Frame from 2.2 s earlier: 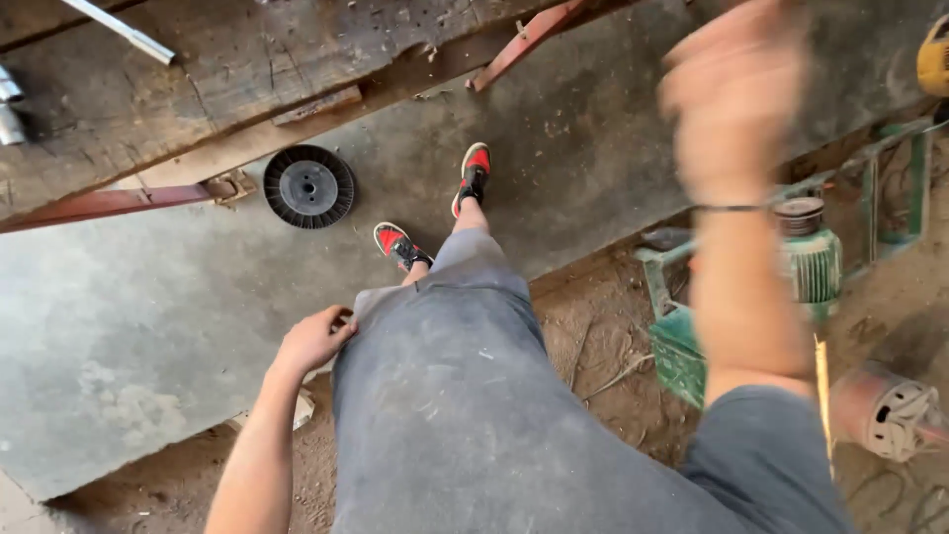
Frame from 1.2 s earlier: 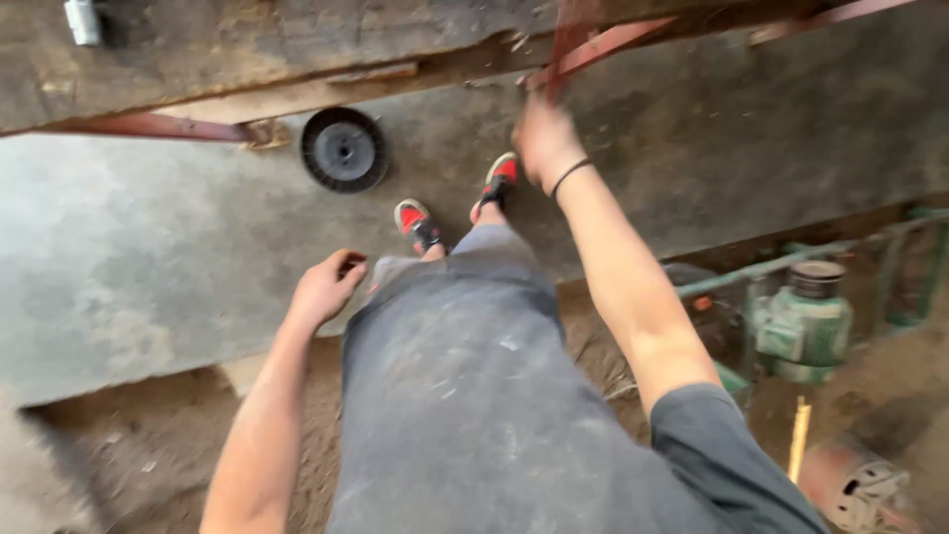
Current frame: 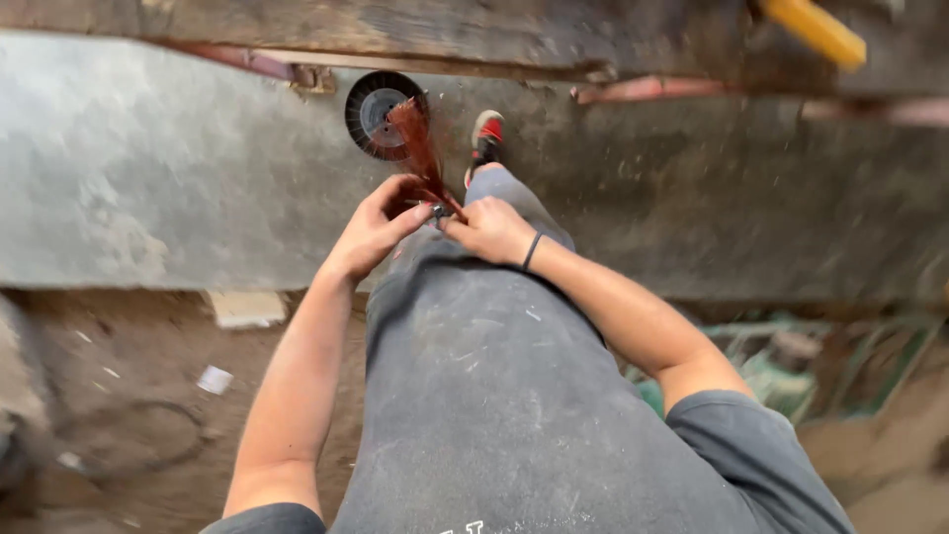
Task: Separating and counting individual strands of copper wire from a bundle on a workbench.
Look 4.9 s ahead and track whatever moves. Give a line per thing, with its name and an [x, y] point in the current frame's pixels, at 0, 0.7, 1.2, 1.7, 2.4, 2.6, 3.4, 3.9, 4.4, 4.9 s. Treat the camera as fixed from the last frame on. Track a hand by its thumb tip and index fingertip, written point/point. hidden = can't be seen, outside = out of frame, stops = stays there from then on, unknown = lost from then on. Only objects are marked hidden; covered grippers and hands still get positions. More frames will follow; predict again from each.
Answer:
bundle of copper wire strands: [426, 166] [403, 274] [612, 361] [733, 362] [740, 332] [738, 329] [737, 309] [756, 325] stops
left hand: [431, 208]/[430, 183] [416, 261]/[400, 259] [608, 341]/[605, 355] [721, 352]/[706, 352] [718, 323]/[702, 313] [716, 323]/[704, 314] [719, 310]/[708, 306] [729, 317]/[715, 310] [751, 318]/[729, 315] [749, 330]/[729, 328]
right hand: [440, 227]/[466, 245] [408, 253]/[379, 240] [609, 352]/[599, 350] [714, 365]/[703, 352] [727, 351]/[715, 348] [721, 346]/[710, 343] [712, 335]/[700, 337] [729, 360]/[721, 351] [737, 326]/[729, 325] [730, 327]/[722, 323]

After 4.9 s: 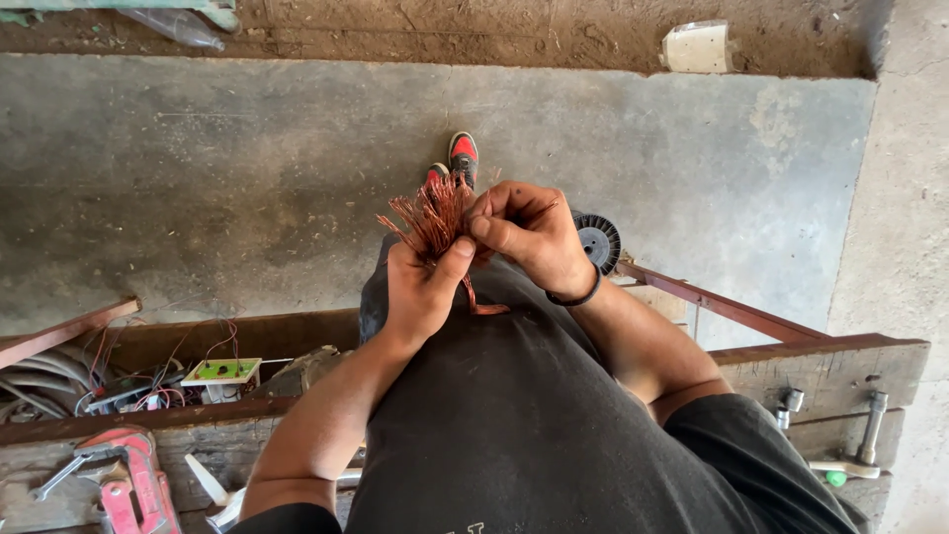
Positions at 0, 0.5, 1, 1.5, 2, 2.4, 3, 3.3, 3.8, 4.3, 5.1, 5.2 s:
bundle of copper wire strands: [440, 237] [436, 235] [429, 239] [435, 238] [430, 241] [423, 242] [425, 238] [423, 239] [423, 243] [417, 246] [384, 221] [386, 211]
left hand: [468, 236]/[478, 227] [462, 233]/[474, 226] [462, 241]/[465, 227] [466, 239]/[473, 226] [466, 237]/[471, 239] [462, 237]/[473, 250] [459, 239]/[474, 253] [459, 241]/[473, 250] [457, 243]/[470, 248] [454, 240]/[467, 252] [430, 216]/[421, 215] [432, 213]/[425, 207]
right hand: [465, 222]/[470, 222] [461, 219]/[464, 221] [459, 219]/[456, 212] [470, 215]/[469, 218] [471, 212]/[473, 205] [470, 209]/[471, 211] [480, 211]/[478, 208] [484, 214]/[486, 204] [499, 222]/[496, 196] [460, 225]/[464, 216] [492, 275]/[518, 228] [469, 241]/[452, 245]

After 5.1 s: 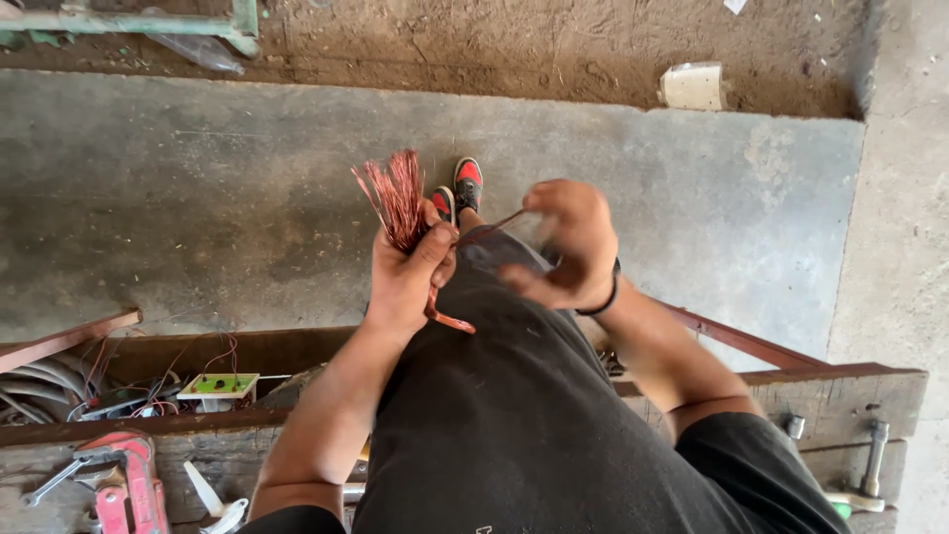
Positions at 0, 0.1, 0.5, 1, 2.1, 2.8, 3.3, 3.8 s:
bundle of copper wire strands: [405, 227] [406, 219] [483, 306] [487, 333] [453, 300] [414, 257] [439, 234] [434, 234]
left hand: [447, 226]/[438, 225] [449, 222]/[442, 217] [474, 294]/[495, 278] [488, 286]/[504, 296] [478, 283]/[490, 272] [458, 243]/[450, 243] [469, 242]/[470, 226] [466, 239]/[461, 224]
right hand: [506, 281]/[532, 235] [485, 248]/[470, 249] [494, 272]/[509, 298] [513, 284]/[523, 325] [521, 264]/[531, 312] [515, 295]/[502, 249] [540, 242]/[544, 282] [529, 235]/[512, 236]

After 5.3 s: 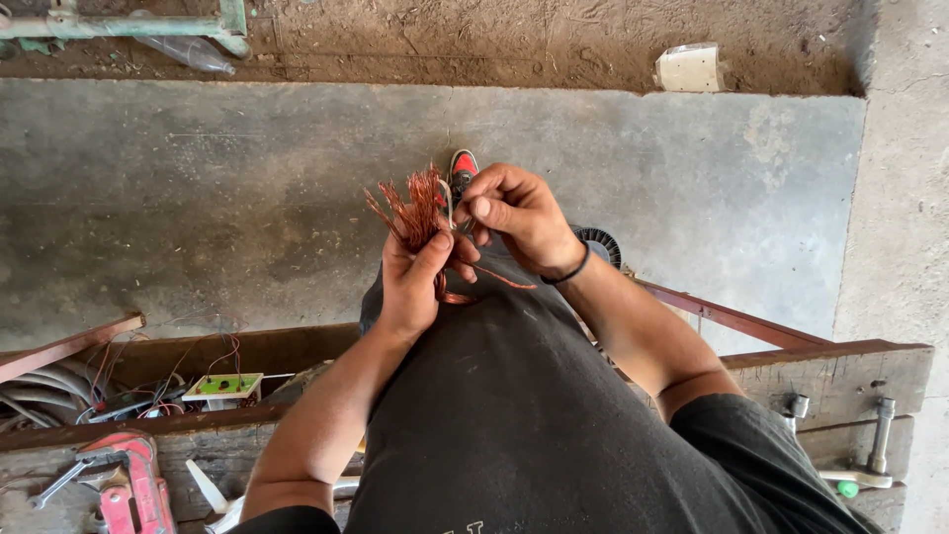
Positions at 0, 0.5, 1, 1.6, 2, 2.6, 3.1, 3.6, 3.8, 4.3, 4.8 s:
bundle of copper wire strands: [421, 230] [422, 233] [423, 233] [431, 234] [431, 234] [438, 230] [428, 229] [437, 232] stops
left hand: [446, 233]/[448, 227] [450, 241]/[450, 235] [455, 239]/[458, 217] [460, 239]/[467, 223] [458, 243]/[466, 222] [464, 242]/[474, 234] [459, 235]/[468, 215] [466, 240]/[475, 227] [469, 250]/[477, 244] [464, 246]/[477, 245] [466, 244]/[478, 236]
right hand: [473, 207]/[467, 195] [458, 214]/[471, 154] [455, 222]/[460, 217] [474, 210]/[477, 209] [487, 207]/[488, 213] [470, 214]/[471, 199] [491, 201]/[493, 202] [474, 225]/[473, 197] [469, 224]/[472, 218] [473, 223]/[472, 221] [491, 221]/[493, 223]

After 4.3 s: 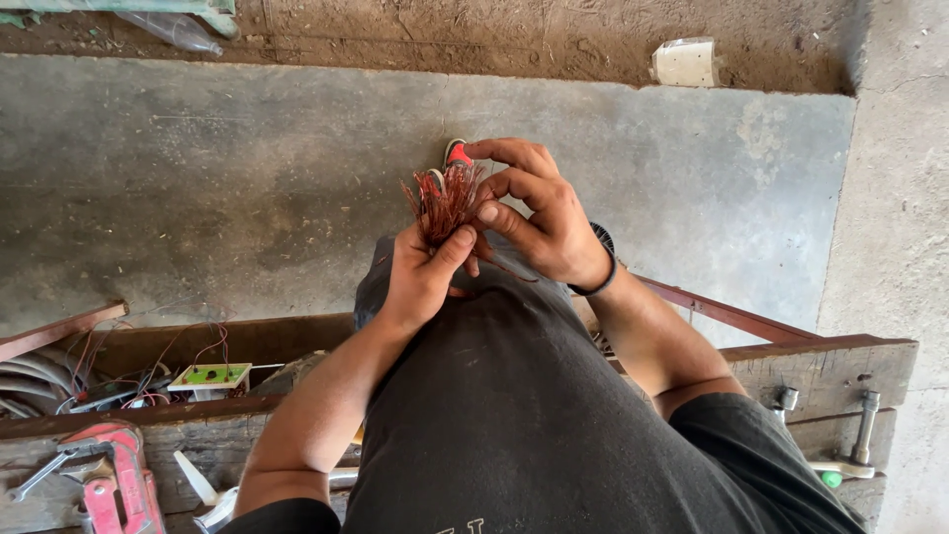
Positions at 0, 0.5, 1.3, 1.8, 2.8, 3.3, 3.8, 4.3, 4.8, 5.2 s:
bundle of copper wire strands: [443, 223] [443, 223] [439, 234] [466, 287] [463, 285] [477, 289] [486, 296] [457, 274] [454, 210] [468, 220]
left hand: [468, 232]/[481, 231] [470, 230]/[482, 223] [466, 253]/[472, 254] [468, 259]/[492, 260] [477, 254]/[491, 259] [489, 260]/[506, 263] [490, 264]/[513, 265] [490, 270]/[489, 251] [465, 238]/[486, 219] [485, 237]/[478, 213]
right hand: [479, 209]/[476, 207] [496, 207]/[498, 209] [476, 225]/[468, 220] [503, 268]/[490, 252] [511, 266]/[514, 291] [528, 257]/[547, 293] [538, 240]/[562, 268] [550, 224]/[547, 247] [470, 204]/[462, 219] [479, 223]/[495, 207]

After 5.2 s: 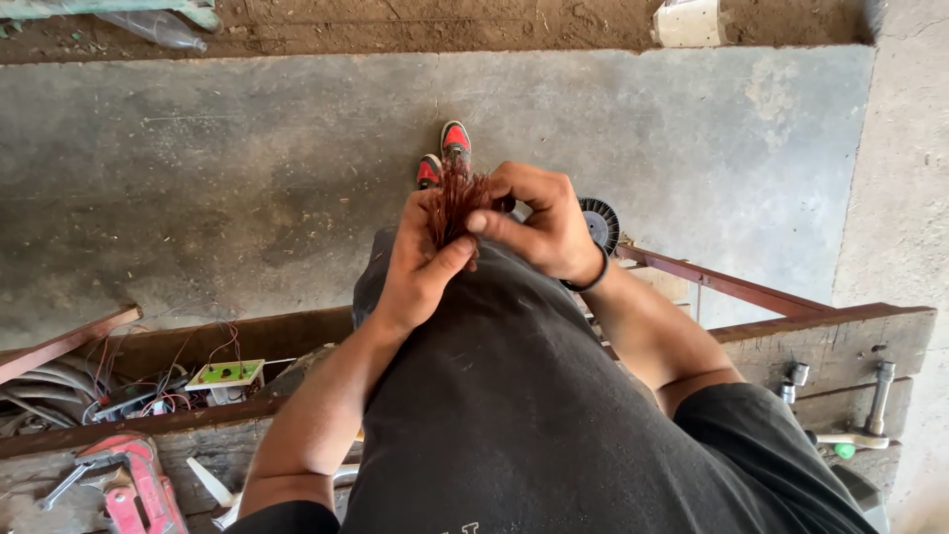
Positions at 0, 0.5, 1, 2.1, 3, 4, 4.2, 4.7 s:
bundle of copper wire strands: [452, 223] [432, 216] [412, 212] [400, 224] [418, 212] [399, 209] [393, 207] [428, 206]
left hand: [471, 239]/[463, 214] [456, 233]/[443, 195] [446, 224]/[439, 210] [435, 233]/[425, 212] [450, 222]/[446, 217] [431, 217]/[433, 210] [429, 217]/[431, 211] [459, 205]/[461, 202]
right hand: [463, 226]/[479, 208] [459, 208]/[475, 209] [445, 202]/[444, 188] [449, 196]/[448, 183] [462, 205]/[484, 184] [447, 186]/[445, 184] [447, 191]/[446, 194] [464, 197]/[461, 195]

